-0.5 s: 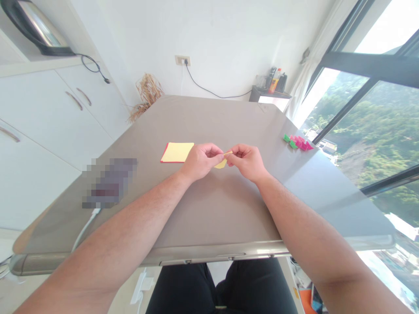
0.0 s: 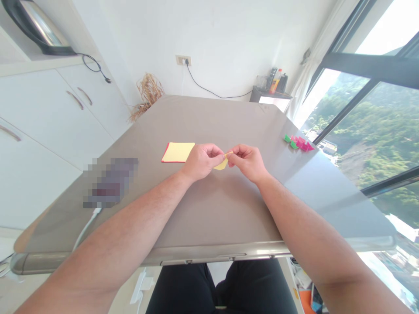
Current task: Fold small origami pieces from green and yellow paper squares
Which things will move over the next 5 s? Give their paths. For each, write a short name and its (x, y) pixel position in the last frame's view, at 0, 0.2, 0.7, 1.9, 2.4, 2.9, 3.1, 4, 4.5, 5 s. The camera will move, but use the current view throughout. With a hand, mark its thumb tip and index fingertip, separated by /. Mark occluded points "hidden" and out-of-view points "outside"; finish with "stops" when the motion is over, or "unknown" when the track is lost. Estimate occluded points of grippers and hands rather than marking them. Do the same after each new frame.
small folded yellow paper: (223, 163) (222, 164) (224, 163) (220, 151) (217, 148) (222, 156) (222, 156) (224, 161) stops
left hand: (226, 157)/(221, 159) (226, 158)/(222, 160) (226, 158)/(222, 161) (218, 143)/(214, 145) (222, 147)/(222, 147) (224, 151)/(225, 145) (224, 151)/(226, 147) (226, 159)/(230, 150) (219, 161)/(226, 148) (220, 162)/(229, 148)

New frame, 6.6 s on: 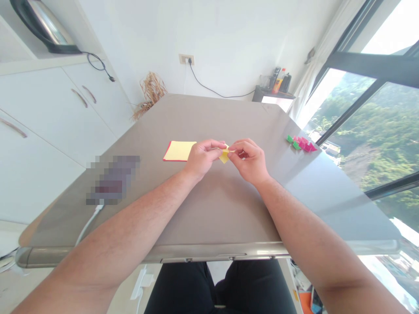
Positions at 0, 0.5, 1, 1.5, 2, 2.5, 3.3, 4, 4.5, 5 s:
right hand: (230, 153)/(229, 153) (229, 153)/(228, 154) (229, 155)/(227, 159) (229, 163)/(222, 155) (227, 159)/(223, 158) (229, 158)/(223, 159) (227, 157)/(226, 158) (230, 150)/(234, 152) stops

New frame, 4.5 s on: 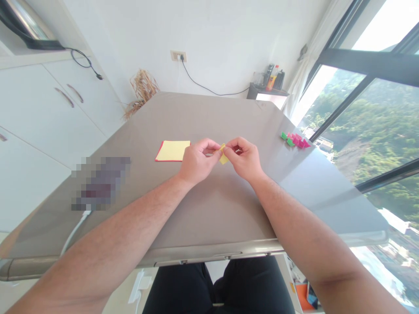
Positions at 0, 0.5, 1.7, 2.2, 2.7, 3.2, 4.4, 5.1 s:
left hand: (226, 152)/(220, 150) (222, 149)/(220, 150) (220, 148)/(218, 148) (220, 149)/(218, 149) (219, 150)/(217, 149) (219, 154)/(218, 154) (211, 147)/(211, 150) (212, 146)/(211, 150)

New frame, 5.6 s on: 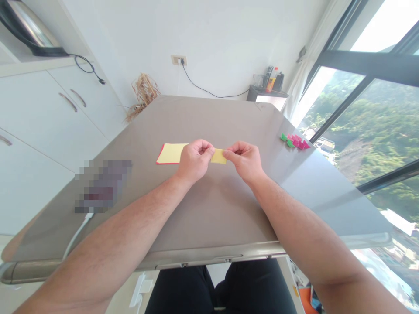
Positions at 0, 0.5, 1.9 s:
small folded yellow paper: (219, 156) (226, 170) (218, 142)
left hand: (214, 149)/(212, 153) (221, 168)/(218, 170) (220, 147)/(215, 151)
right hand: (224, 153)/(228, 156) (228, 164)/(230, 167) (225, 150)/(231, 143)

